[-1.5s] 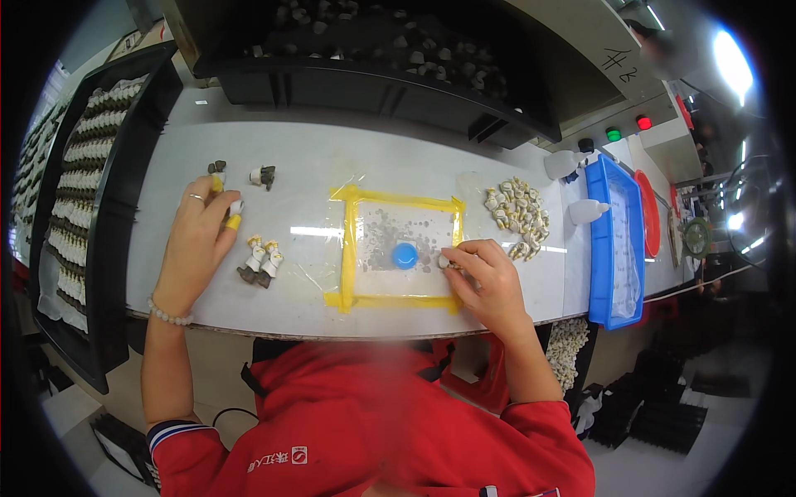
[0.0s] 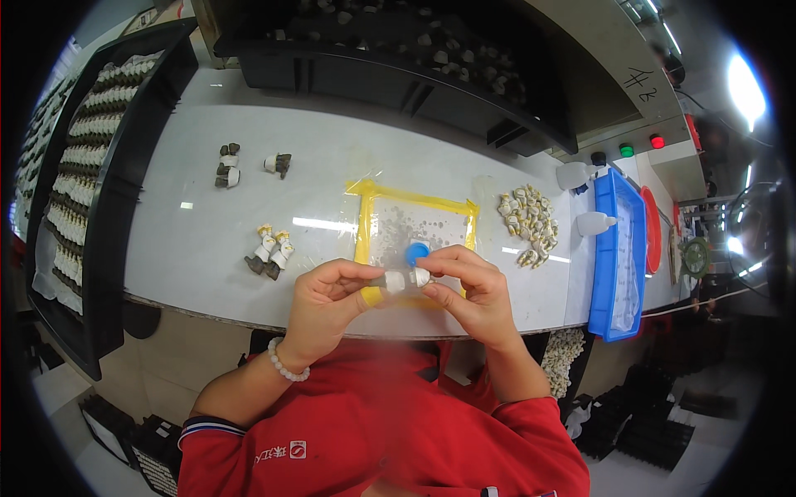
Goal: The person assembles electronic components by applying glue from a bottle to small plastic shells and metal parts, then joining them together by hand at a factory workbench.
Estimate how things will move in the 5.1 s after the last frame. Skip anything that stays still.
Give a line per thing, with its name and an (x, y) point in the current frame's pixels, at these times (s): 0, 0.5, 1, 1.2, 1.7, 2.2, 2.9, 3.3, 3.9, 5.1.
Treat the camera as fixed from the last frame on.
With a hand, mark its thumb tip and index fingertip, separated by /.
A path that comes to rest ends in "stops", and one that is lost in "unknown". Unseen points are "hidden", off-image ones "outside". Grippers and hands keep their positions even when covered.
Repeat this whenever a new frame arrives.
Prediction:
white and dark olive figurine lower body: (389, 282) (393, 289) (225, 233) (240, 248) (251, 252) stops
white and gold figurine top: (420, 277) (330, 249) (235, 216) (250, 232) (260, 234) stops
white and dark olive figurine lower body: (277, 164) (277, 164) (277, 164) (277, 164) (277, 164) (286, 169) (363, 284) (378, 285) (391, 287) (386, 298)
white and gold figurine top: hidden hidden (535, 257) (524, 253) (490, 260) (456, 263) (424, 255) (429, 255) (415, 286) (412, 300)
left hand: (377, 294)/(380, 271) (378, 294)/(380, 279) (217, 253)/(209, 233) (233, 263)/(230, 241) (236, 238)/(236, 209) (283, 186)/(296, 156) (368, 293)/(374, 268) (377, 298)/(379, 268) (381, 302)/(385, 274) (374, 314)/(381, 287)
right hand: (424, 289)/(417, 262) (416, 297)/(404, 273) (531, 261)/(544, 256) (517, 259)/(526, 248) (488, 270)/(496, 250) (462, 276)/(459, 253) (433, 265)/(426, 247) (434, 265)/(428, 247) (418, 294)/(412, 268) (432, 305)/(423, 285)

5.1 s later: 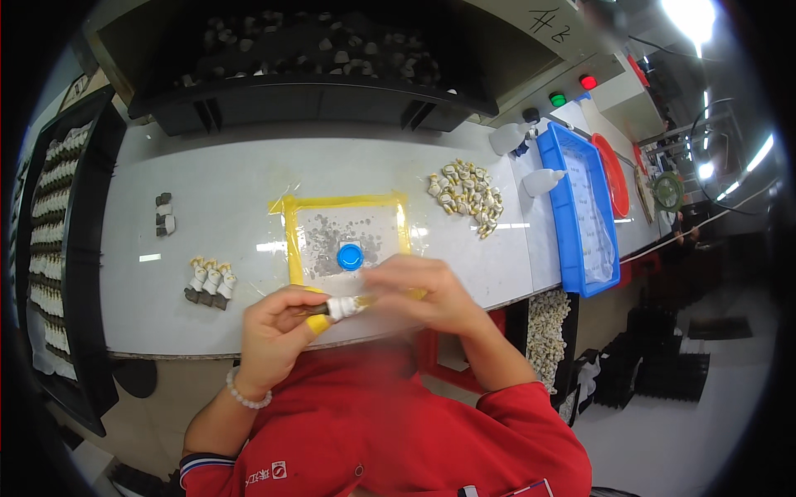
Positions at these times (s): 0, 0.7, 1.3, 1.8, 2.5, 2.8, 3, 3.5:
white and dark olive figurine lower body: (328, 308) (186, 285) (192, 292) (185, 291) stops
white and gold figurine top: (353, 304) (190, 267) stops
white and dark olive figurine lower body: (165, 225) (165, 225) (165, 225) (165, 225) (164, 228) (269, 285) (317, 305) (322, 302)
white and gold figurine top: hidden (463, 239) (423, 248) (419, 259) (420, 248) (419, 253) (377, 256) (362, 257)
left hand: (325, 326)/(324, 297) (186, 300)/(178, 280) (197, 305)/(192, 282) (164, 278)/(158, 255) (176, 236)/(171, 215) (281, 302)/(276, 267) (322, 320)/(319, 295) (323, 316)/(316, 291)
right hand: (378, 305)/(364, 287) (463, 246)/(467, 228) (438, 256)/(422, 237) (428, 267)/(421, 251) (432, 254)/(425, 235) (428, 262)/(422, 245) (389, 263)/(380, 243) (378, 263)/(364, 249)

